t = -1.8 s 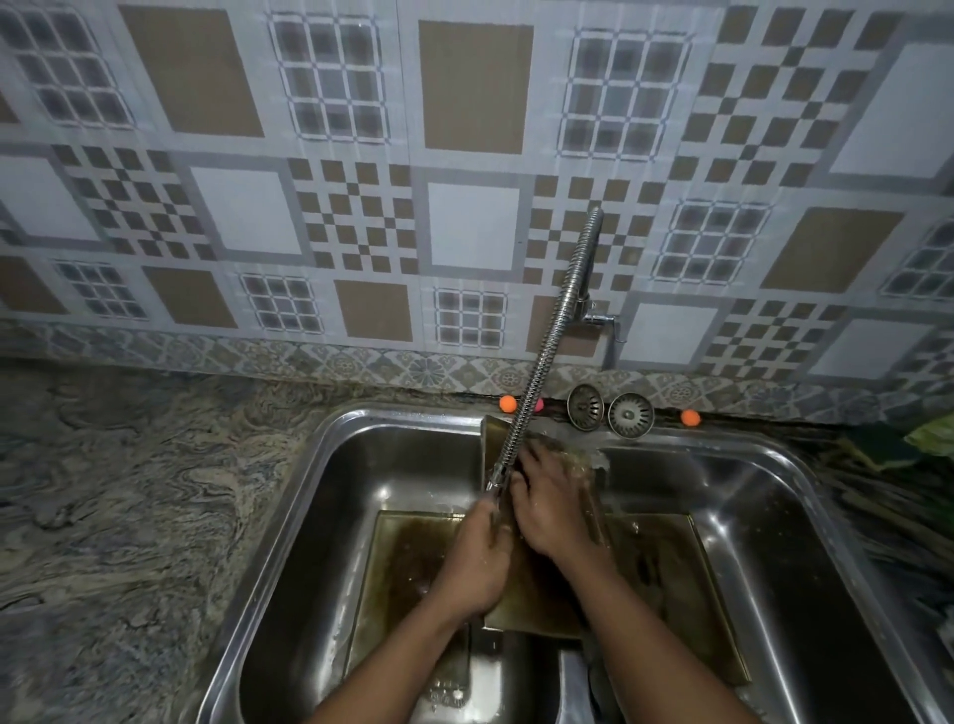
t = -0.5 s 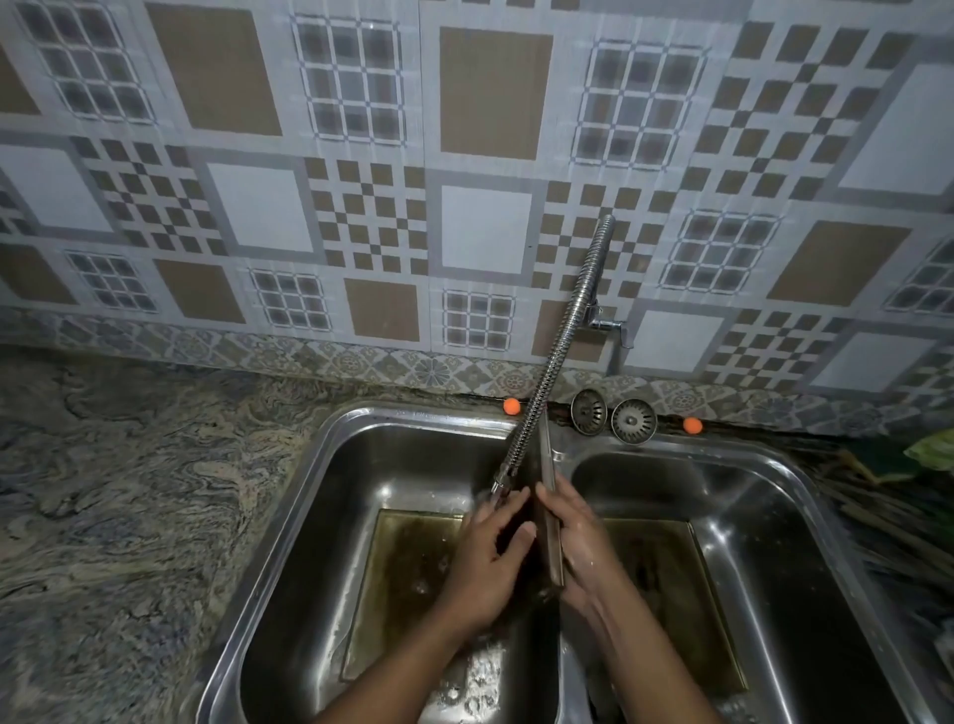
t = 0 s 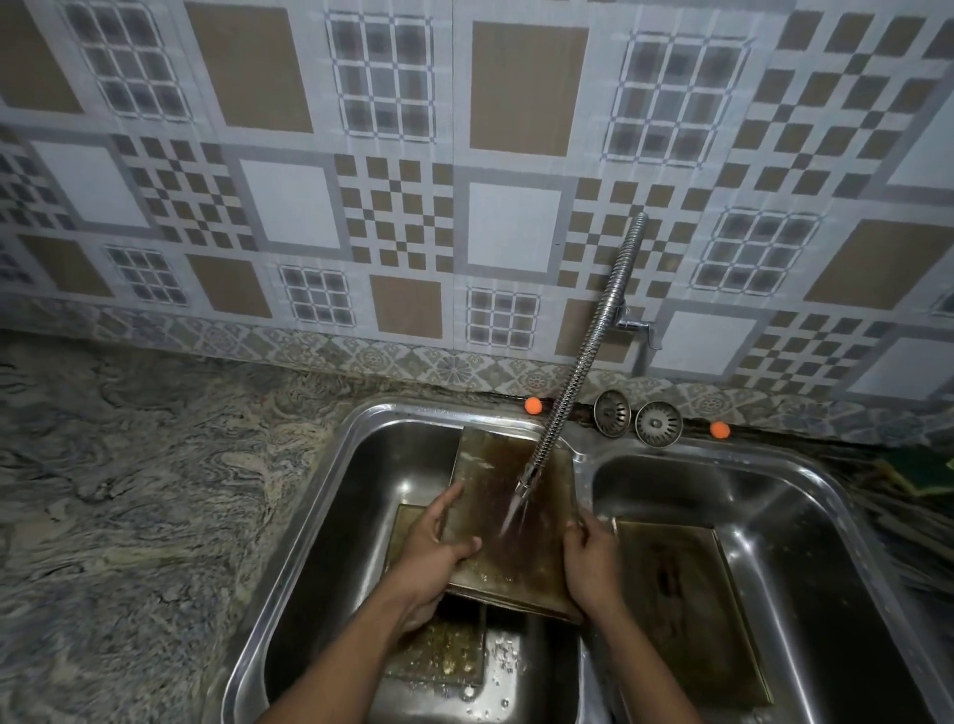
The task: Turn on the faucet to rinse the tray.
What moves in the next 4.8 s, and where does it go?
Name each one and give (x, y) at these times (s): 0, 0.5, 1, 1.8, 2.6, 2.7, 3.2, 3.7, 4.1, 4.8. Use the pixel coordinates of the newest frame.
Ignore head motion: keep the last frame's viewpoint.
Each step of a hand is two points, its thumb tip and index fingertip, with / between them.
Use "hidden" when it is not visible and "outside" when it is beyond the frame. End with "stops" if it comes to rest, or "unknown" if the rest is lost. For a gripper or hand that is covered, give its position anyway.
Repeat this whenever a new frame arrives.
stained metal baking tray: (514, 522) (534, 560) (563, 576) (525, 499) (550, 543) (553, 551) (569, 521) (505, 526) (506, 517) (534, 534)
left hand: (481, 545)/(470, 480) (481, 548)/(491, 501) (518, 553)/(535, 510) (485, 502)/(469, 462) (501, 533)/(493, 480) (510, 544)/(505, 489) (540, 527)/(530, 465) (521, 539)/(494, 493) (475, 535)/(476, 478) (491, 533)/(491, 476)
right hand: (570, 523)/(571, 503) (527, 498)/(543, 468) (528, 469)/(538, 444) (559, 541)/(562, 498) (532, 487)/(539, 453) (537, 465)/(554, 441) (543, 460)/(565, 428) (554, 508)/(545, 486) (558, 522)/(569, 486) (514, 509)/(504, 483)

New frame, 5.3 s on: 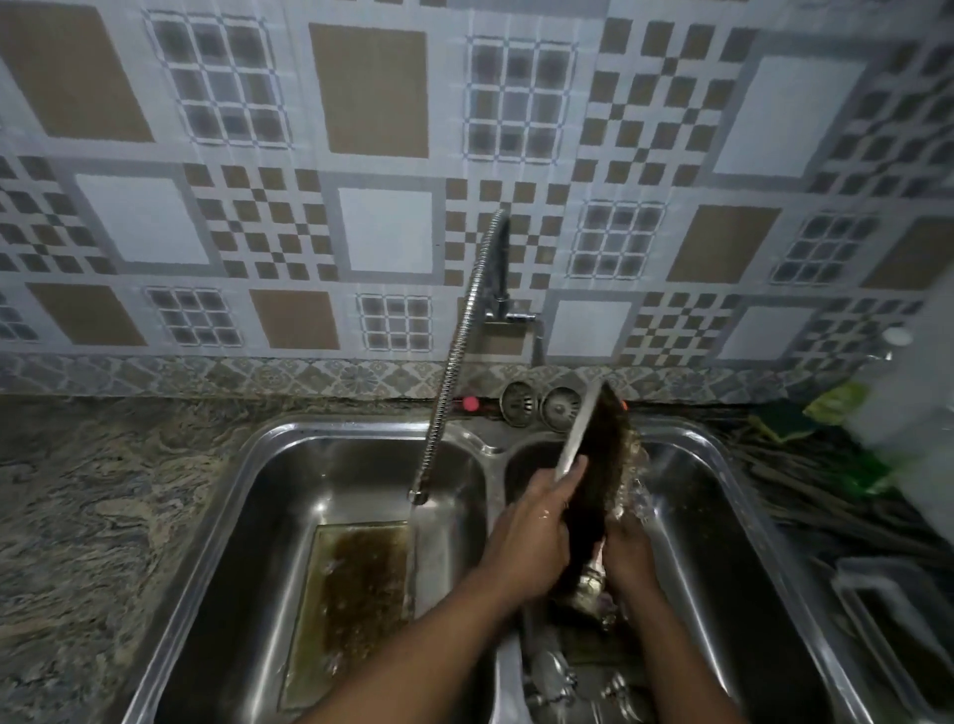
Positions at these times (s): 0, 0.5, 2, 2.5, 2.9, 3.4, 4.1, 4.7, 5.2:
stained metal baking tray: (598, 493) (668, 454) (607, 578) stops
stained metal baking tray: (352, 609) (352, 609) (352, 609) (352, 609) (352, 609) (364, 605) (419, 552) (493, 543) (468, 520)
left hand: (559, 520)/(584, 452) (606, 533)/(643, 471) (585, 548)/(566, 524) (401, 559)/(409, 553) (336, 601)/(336, 609) (307, 633)/(312, 617) (357, 566)/(363, 530) (448, 541)/(472, 497) (435, 529)/(434, 495)
right hand: (601, 515)/(593, 516) (703, 449)/(691, 461) (642, 540)/(638, 539) (436, 543)/(426, 553) (392, 573)/(400, 591) (405, 606)/(413, 592) (484, 550)/(477, 544) (530, 574)/(522, 558) (521, 513)/(520, 508)

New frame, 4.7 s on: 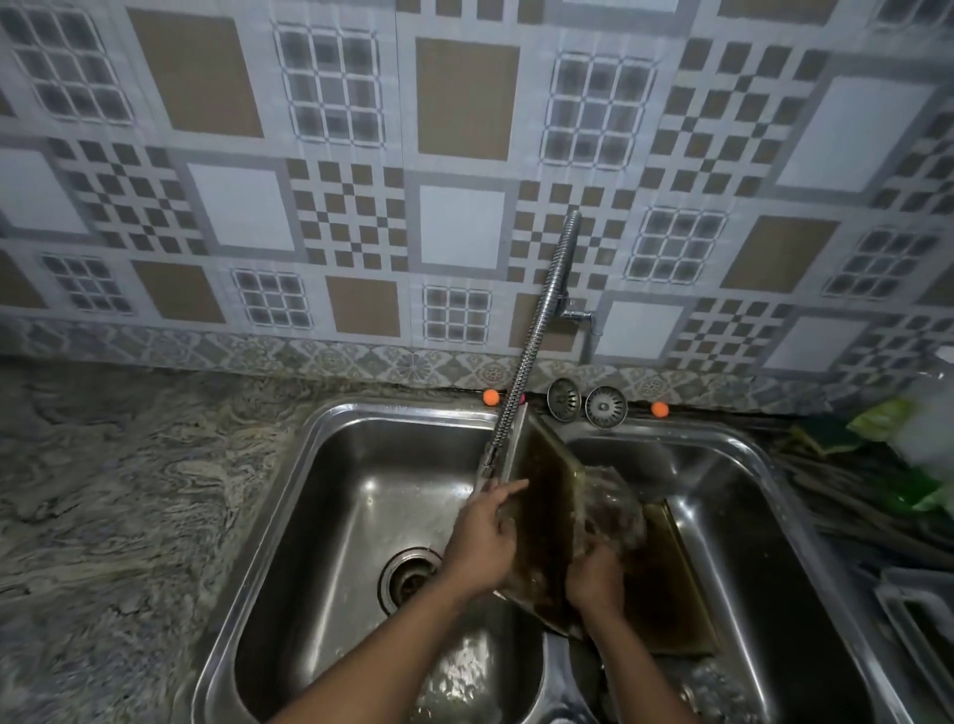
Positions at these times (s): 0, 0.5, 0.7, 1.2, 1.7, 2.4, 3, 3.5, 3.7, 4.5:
stained metal baking tray: (543, 525) (519, 502) (512, 504) (496, 485) (513, 528) (502, 507) (518, 519) (529, 531) (534, 489) (517, 505)
left hand: (505, 517)/(529, 478) (491, 506)/(491, 475) (475, 502)/(473, 466) (453, 491)/(443, 443) (466, 510)/(462, 466) (449, 479)/(440, 455) (487, 483)/(476, 453) (490, 485)/(494, 466) (506, 480)/(495, 448) (485, 520)/(473, 472)
right hand: (576, 558)/(567, 543) (571, 499)/(568, 496) (502, 499)/(510, 468) (495, 553)/(512, 573) (501, 481)/(516, 455) (471, 572)/(462, 577) (467, 480)/(458, 461) (540, 464)/(552, 456) (508, 480)/(508, 455) (565, 494)/(560, 475)

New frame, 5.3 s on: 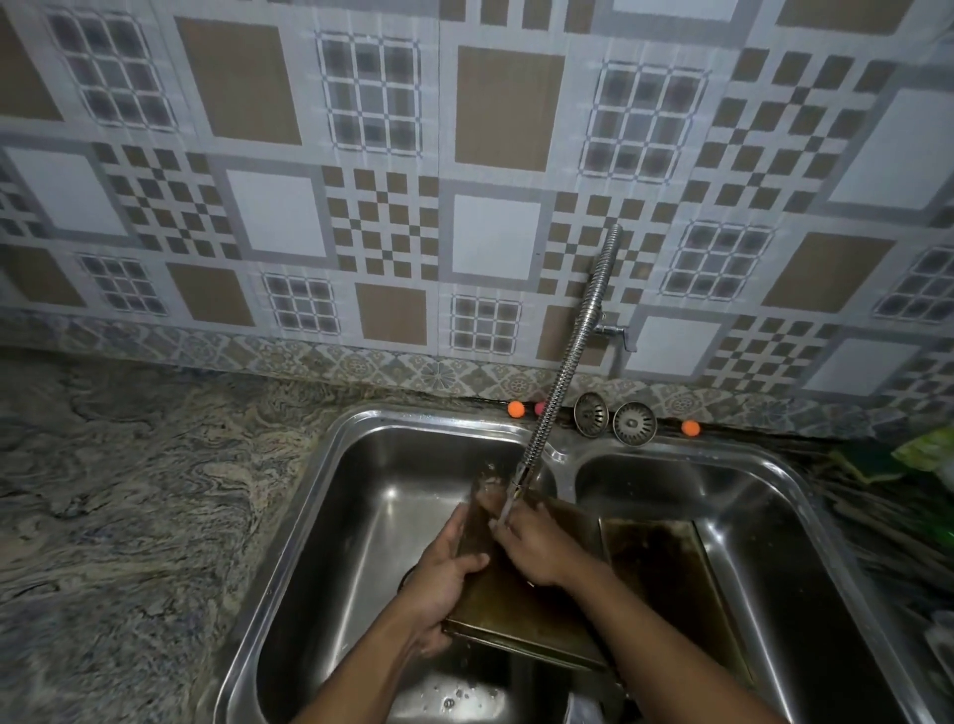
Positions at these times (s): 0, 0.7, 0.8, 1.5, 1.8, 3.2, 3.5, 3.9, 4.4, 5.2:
stained metal baking tray: (529, 575) (542, 514) (549, 513) (517, 509) (527, 517) (498, 532) (483, 515) (490, 526) (480, 506) (731, 520)
left hand: (492, 561)/(481, 504) (493, 499)/(495, 465) (490, 494)/(492, 463) (472, 500)/(463, 468) (481, 499)/(479, 464) (501, 528)/(521, 522) (512, 537)/(511, 497) (462, 542)/(464, 494) (449, 530)/(464, 461) (654, 538)/(676, 500)
right hand: (489, 517)/(475, 491) (519, 503)/(539, 477) (493, 525)/(489, 484) (558, 522)/(556, 486) (523, 505)/(524, 468) (496, 494)/(490, 500) (513, 503)/(499, 494) (554, 524)/(552, 484) (496, 516)/(489, 510) (802, 552)/(809, 536)

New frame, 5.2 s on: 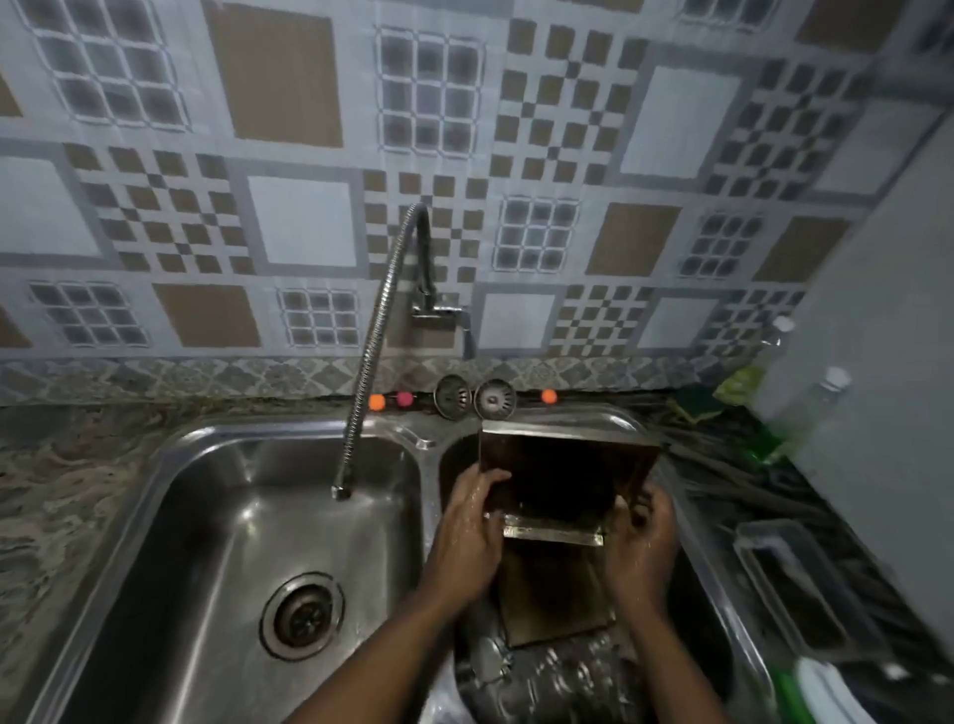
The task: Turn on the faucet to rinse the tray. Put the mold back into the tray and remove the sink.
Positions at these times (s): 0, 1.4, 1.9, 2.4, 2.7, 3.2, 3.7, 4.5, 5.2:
stained metal baking tray: (563, 481) (540, 556) stops
chrome faucet handle: (465, 324) (465, 324) (465, 324) (465, 324) (466, 321) (467, 288) stops
left hand: (495, 512)/(510, 471) (492, 575)/(493, 541) (500, 548)/(482, 527) (424, 470)/(419, 442) (357, 460)/(336, 412) (367, 465)/(346, 421) (447, 526)/(421, 481) (531, 700)/(524, 687) (534, 701)/(528, 684)
right hand: (621, 499)/(627, 483) (595, 557)/(584, 539) (580, 537)/(570, 526) (487, 368)/(483, 353) (470, 333)/(463, 317) (458, 283)/(461, 295) (516, 410)/(518, 408) (578, 683)/(577, 637) (589, 696)/(589, 656)

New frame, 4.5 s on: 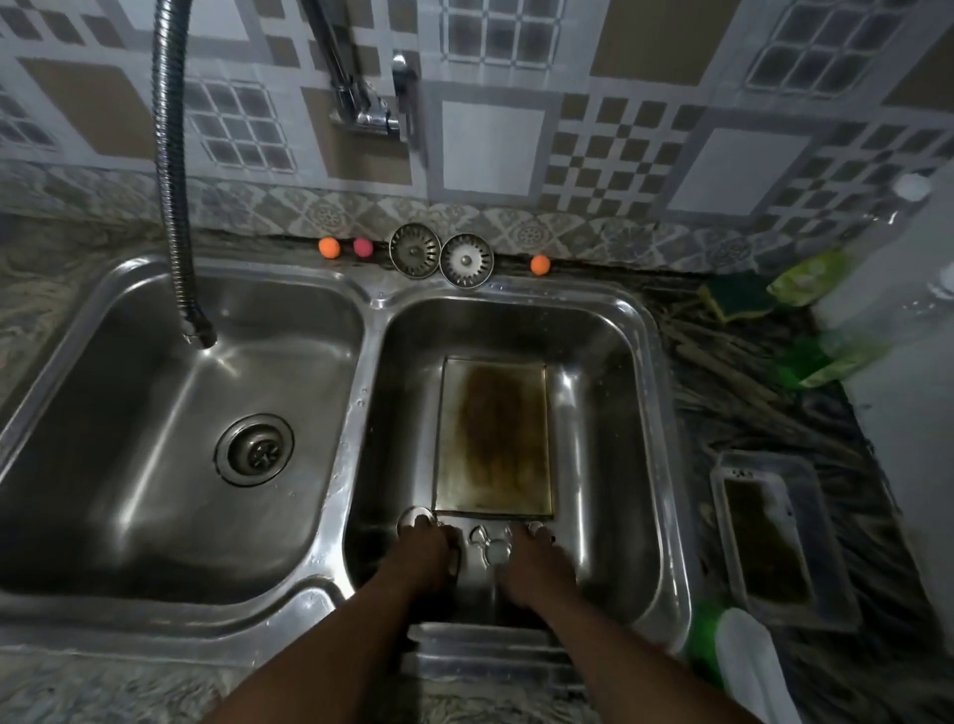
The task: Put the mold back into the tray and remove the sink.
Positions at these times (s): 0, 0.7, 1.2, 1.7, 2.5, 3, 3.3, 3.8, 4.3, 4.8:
bunch of metal cookie molds: (484, 545) (482, 554) (481, 567) (508, 470) (495, 424) (493, 436) stops
left hand: (447, 566)/(448, 553) (442, 570)/(446, 553) (444, 581)/(460, 551) (477, 487)/(490, 463) (450, 459)/(448, 428) (434, 461)/(436, 436) (452, 476)/(437, 448) (447, 460)/(434, 443) (494, 502)/(459, 396) (488, 499)/(458, 389)
right hand: (492, 564)/(509, 523) (497, 579)/(513, 542) (509, 572)/(502, 553) (531, 485)/(534, 447) (530, 405)/(528, 397) (532, 490)/(548, 483) (539, 492)/(546, 484) (540, 475)/(545, 473) (490, 442)/(530, 386) (493, 488)/(533, 386)

